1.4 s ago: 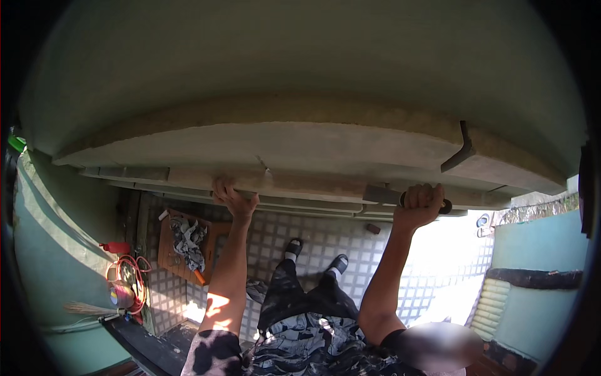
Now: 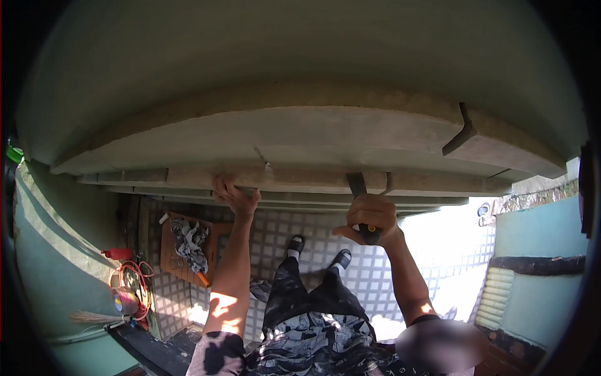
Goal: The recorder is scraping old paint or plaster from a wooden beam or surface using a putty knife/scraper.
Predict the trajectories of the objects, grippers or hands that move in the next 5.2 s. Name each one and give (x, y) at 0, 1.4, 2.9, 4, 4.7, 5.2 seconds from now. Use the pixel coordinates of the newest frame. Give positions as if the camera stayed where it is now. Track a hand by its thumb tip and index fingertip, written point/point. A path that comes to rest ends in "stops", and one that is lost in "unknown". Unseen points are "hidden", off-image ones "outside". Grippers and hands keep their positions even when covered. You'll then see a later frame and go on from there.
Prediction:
metal scraper with black and yellow handle: (358, 188) (351, 191) (215, 186) (240, 203) (261, 183) (258, 182)
left hand: (259, 190)/(231, 174) (261, 186)/(232, 173) (204, 184)/(201, 170) (200, 188)/(196, 174) stops
right hand: (340, 226)/(353, 226) (334, 238)/(351, 237) (207, 225)/(215, 223) (219, 246)/(234, 247) (234, 231)/(240, 225) (232, 227)/(236, 220)

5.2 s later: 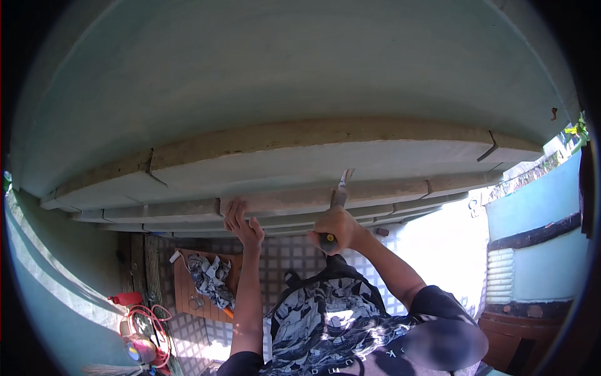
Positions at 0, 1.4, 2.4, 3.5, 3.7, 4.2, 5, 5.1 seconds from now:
metal scraper with black and yellow handle: (338, 201) (326, 207) (328, 210) (343, 210) (347, 206) (347, 198) (339, 204) (340, 203)
right hand: (315, 248)/(321, 240) (321, 250)/(334, 245) (332, 255)/(347, 247) (330, 253)/(345, 249) (335, 242)/(353, 240) (330, 235)/(348, 234) (330, 245)/(348, 242) (331, 248)/(349, 245)

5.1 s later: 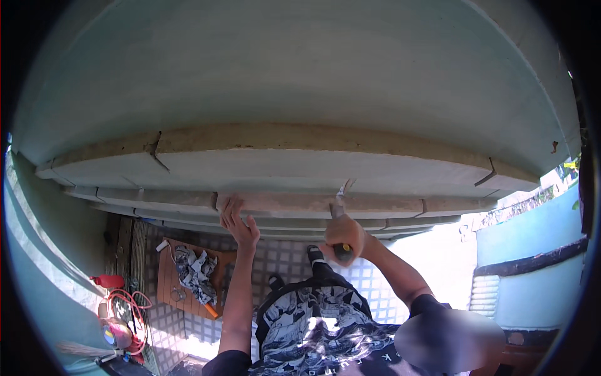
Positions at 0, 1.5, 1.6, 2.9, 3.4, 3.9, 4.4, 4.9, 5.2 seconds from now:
metal scraper with black and yellow handle: (337, 211) (409, 218) (410, 220) (380, 252) (363, 251) (285, 220) (283, 209) (270, 205) (267, 214)
left hand: (249, 215)/(240, 201) (337, 235)/(342, 213) (344, 236)/(350, 213) (257, 224)/(233, 203) (238, 238)/(219, 224) (244, 247)/(233, 233) (246, 250)/(237, 236) (242, 219)/(242, 202) (248, 218)/(244, 199)
right hand: (324, 254)/(341, 253) (426, 231)/(418, 241) (429, 233)/(420, 243) (396, 253)/(391, 264) (343, 251)/(352, 249) (261, 258)/(278, 253) (259, 250)/(271, 242) (249, 248)/(252, 240) (241, 240)/(250, 241)

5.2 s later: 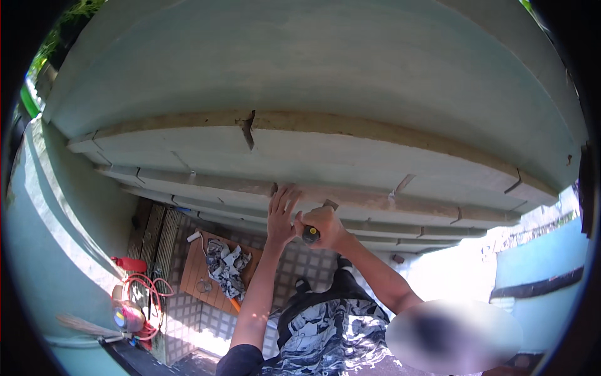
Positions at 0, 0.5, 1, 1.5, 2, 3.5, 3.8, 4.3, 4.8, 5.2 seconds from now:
metal scraper with black and yellow handle: (329, 206) (337, 209) (359, 203) (360, 206) (345, 211) (386, 208) (380, 210) (403, 209) (404, 211) (413, 208)
right hand: (300, 230)/(310, 230) (297, 240)/(306, 235) (311, 232)/(319, 220) (321, 235)/(329, 228) (309, 236)/(315, 229) (352, 228)/(360, 228) (347, 241)/(352, 231) (366, 231)/(378, 235) (371, 226)/(381, 234) (379, 240)/(386, 236)

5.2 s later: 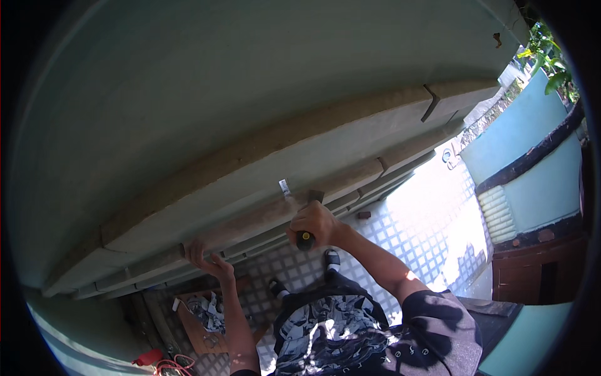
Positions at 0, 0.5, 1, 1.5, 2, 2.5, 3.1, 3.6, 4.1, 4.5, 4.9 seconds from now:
metal scraper with black and yellow handle: (316, 197) (307, 211) (304, 218) (304, 220) (304, 222) (308, 222) (306, 207) (305, 211) (308, 207) (303, 216) (309, 205)
right hand: (295, 250)/(298, 244) (299, 271)/(297, 261) (296, 269)/(302, 261) (301, 264)/(301, 258) (300, 265)/(307, 258) (308, 267)/(310, 260) (301, 266)/(312, 261) (299, 267)/(310, 260) (299, 261)/(312, 256) (294, 263)/(305, 257) (302, 265)/(310, 257)

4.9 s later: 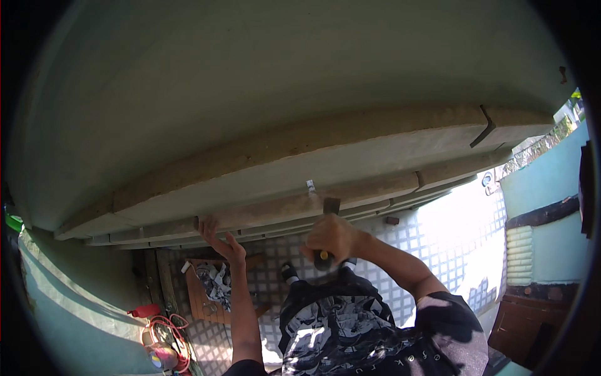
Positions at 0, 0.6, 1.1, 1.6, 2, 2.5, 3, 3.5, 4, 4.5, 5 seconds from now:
metal scraper with black and yellow handle: (331, 208) (341, 220) (345, 220) (348, 223) (354, 199) (364, 197) (375, 195) (373, 200) (377, 194) (383, 196) (385, 198)
right hand: (308, 268)/(318, 262) (318, 257)/(338, 259) (322, 260)/(336, 257) (333, 270)/(342, 264) (332, 259)/(352, 250) (351, 258)/(366, 251) (364, 249)/(383, 246) (367, 250)/(385, 246) (372, 252)/(391, 247) (374, 252)/(391, 246) (381, 256)/(395, 249)

